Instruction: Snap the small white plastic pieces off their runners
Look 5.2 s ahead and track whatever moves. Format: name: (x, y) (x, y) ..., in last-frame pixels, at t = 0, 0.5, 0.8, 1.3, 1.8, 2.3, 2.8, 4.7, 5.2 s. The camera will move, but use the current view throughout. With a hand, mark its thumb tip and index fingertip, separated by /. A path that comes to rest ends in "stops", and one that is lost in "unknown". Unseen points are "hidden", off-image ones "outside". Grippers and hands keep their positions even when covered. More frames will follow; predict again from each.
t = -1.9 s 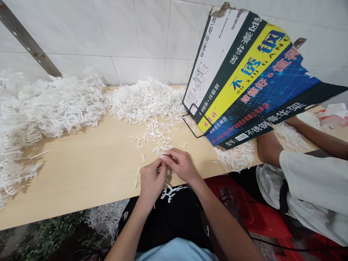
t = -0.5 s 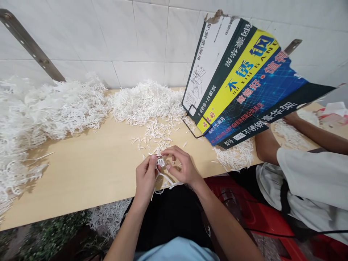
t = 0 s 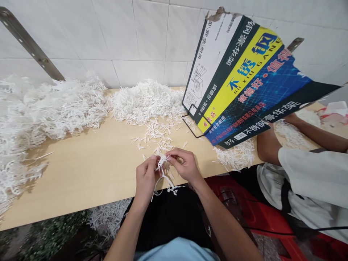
white plastic runner, mostly stripped: (165, 176) (169, 179) (167, 187) (169, 175) (170, 176) (169, 173) (170, 172) (95, 244) (108, 221)
left hand: (157, 155)/(162, 160) (165, 160)/(166, 166) (165, 163)/(165, 173) (161, 158)/(164, 164) (163, 157)/(165, 164) (161, 156)/(163, 163) (160, 157)/(160, 167) (78, 241)/(78, 245) (95, 202)/(95, 211)
right hand: (167, 157)/(164, 157) (166, 157)/(163, 158) (183, 144)/(179, 145) (161, 159)/(166, 163) (167, 157)/(172, 166) (170, 153)/(167, 150) (173, 152)/(172, 160) (154, 184)/(151, 162) (148, 151)/(147, 135)

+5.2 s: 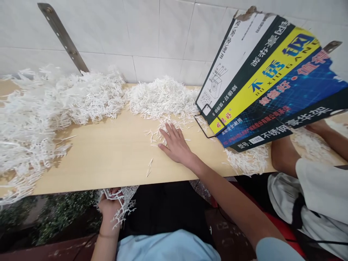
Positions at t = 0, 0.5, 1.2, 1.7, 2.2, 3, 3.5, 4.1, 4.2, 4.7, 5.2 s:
handful of small white plastic pieces: (164, 134) (168, 133) (165, 133) (167, 135) (157, 143) (156, 158) (151, 145) (164, 93) hidden hidden hidden
right hand: (160, 144)/(160, 130) (176, 134)/(178, 124) (171, 136)/(171, 124) (167, 127)/(167, 117) (156, 152)/(153, 133) (153, 174)/(145, 148) (146, 146)/(149, 144) (160, 91)/(163, 94) (162, 87)/(165, 86) (174, 110)/(174, 104) (177, 123)/(173, 123)

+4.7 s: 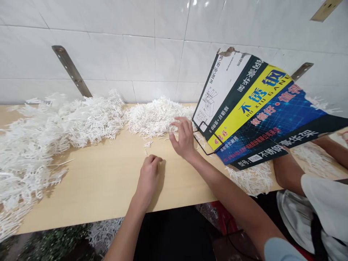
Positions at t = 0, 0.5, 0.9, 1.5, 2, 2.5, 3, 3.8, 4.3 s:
white plastic runner with pieces attached: hidden hidden (80, 125) (46, 75) (162, 163) (166, 175) (176, 173) (179, 182) (177, 174)
left hand: (156, 165)/(164, 163) (159, 136)/(163, 138) (95, 115)/(92, 109) (20, 50)/(25, 54) (172, 145)/(169, 149) (174, 157)/(172, 161) (165, 148)/(176, 153) (173, 155)/(172, 155) (171, 147)/(168, 149)
right hand: (171, 130)/(170, 124) (175, 142)/(171, 141) (176, 141)/(169, 138) (174, 140)/(169, 141) (183, 133)/(177, 138) (175, 137)/(176, 138) (176, 141)/(177, 141) (182, 134)/(183, 136) (169, 145)/(172, 148)

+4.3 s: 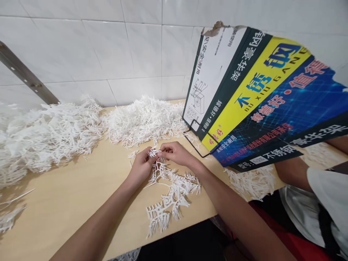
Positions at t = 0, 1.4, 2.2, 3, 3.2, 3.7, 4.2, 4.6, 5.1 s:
white plastic runner with pieces attached: (170, 188) (159, 194) (163, 192) (162, 198) (157, 204) (159, 199) (159, 200) (160, 198) (160, 197)
left hand: (159, 156)/(157, 158) (159, 154)/(155, 163) (160, 154)/(158, 162) (160, 169)/(157, 172) (159, 177)/(156, 178) (162, 159)/(157, 167) (164, 155)/(159, 166) stops
right hand: (157, 154)/(161, 157) (161, 143)/(160, 143) (159, 146)/(160, 153) (161, 163)/(167, 169) (169, 166)/(175, 171) (159, 149)/(156, 147) (161, 144)/(164, 150) (171, 136)/(170, 141) (160, 145)/(167, 156)

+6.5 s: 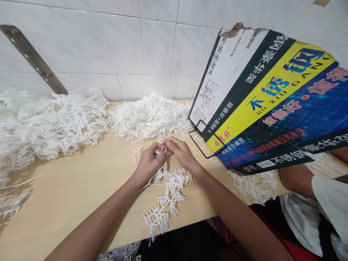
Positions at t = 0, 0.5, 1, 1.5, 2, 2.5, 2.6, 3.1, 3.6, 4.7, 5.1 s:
white plastic runner with pieces attached: (167, 188) (168, 188) (169, 182) (168, 186) (167, 188) (160, 193) (160, 191) (161, 192) (159, 191) (159, 197) (161, 192)
left hand: (168, 152)/(165, 152) (169, 155)/(161, 142) (166, 150)/(166, 155) (170, 154)/(166, 163) (170, 155)/(166, 162) (163, 166)/(158, 174) (166, 163)/(160, 171) (169, 158)/(160, 165) (165, 163)/(158, 170) (164, 167)/(158, 174) (164, 144)/(169, 161)
right hand: (165, 144)/(162, 146) (166, 145)/(166, 145) (170, 142)/(168, 143) (164, 148)/(172, 157) (164, 147)/(171, 158) (171, 142)/(179, 154) (171, 140)/(176, 151) (164, 147)/(166, 152) (174, 141)/(178, 145) (177, 152)/(182, 160) (173, 141)/(173, 147)

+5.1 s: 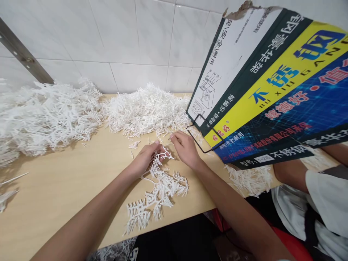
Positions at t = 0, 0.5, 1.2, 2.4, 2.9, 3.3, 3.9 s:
white plastic runner with pieces attached: (159, 187) (158, 185) (158, 178) (166, 185) (170, 188) (172, 188) (173, 185)
left hand: (162, 139)/(166, 156) (158, 147)/(161, 151) (149, 138)/(153, 138) (170, 145)/(166, 151) (172, 148)/(169, 151) (171, 147)/(164, 152) (168, 148)/(162, 154)
right hand: (171, 135)/(171, 142) (171, 137)/(172, 139) (155, 155)/(154, 146) (158, 144)/(155, 131) (164, 138)/(158, 145) (165, 134)/(168, 152) (181, 123)/(170, 137)

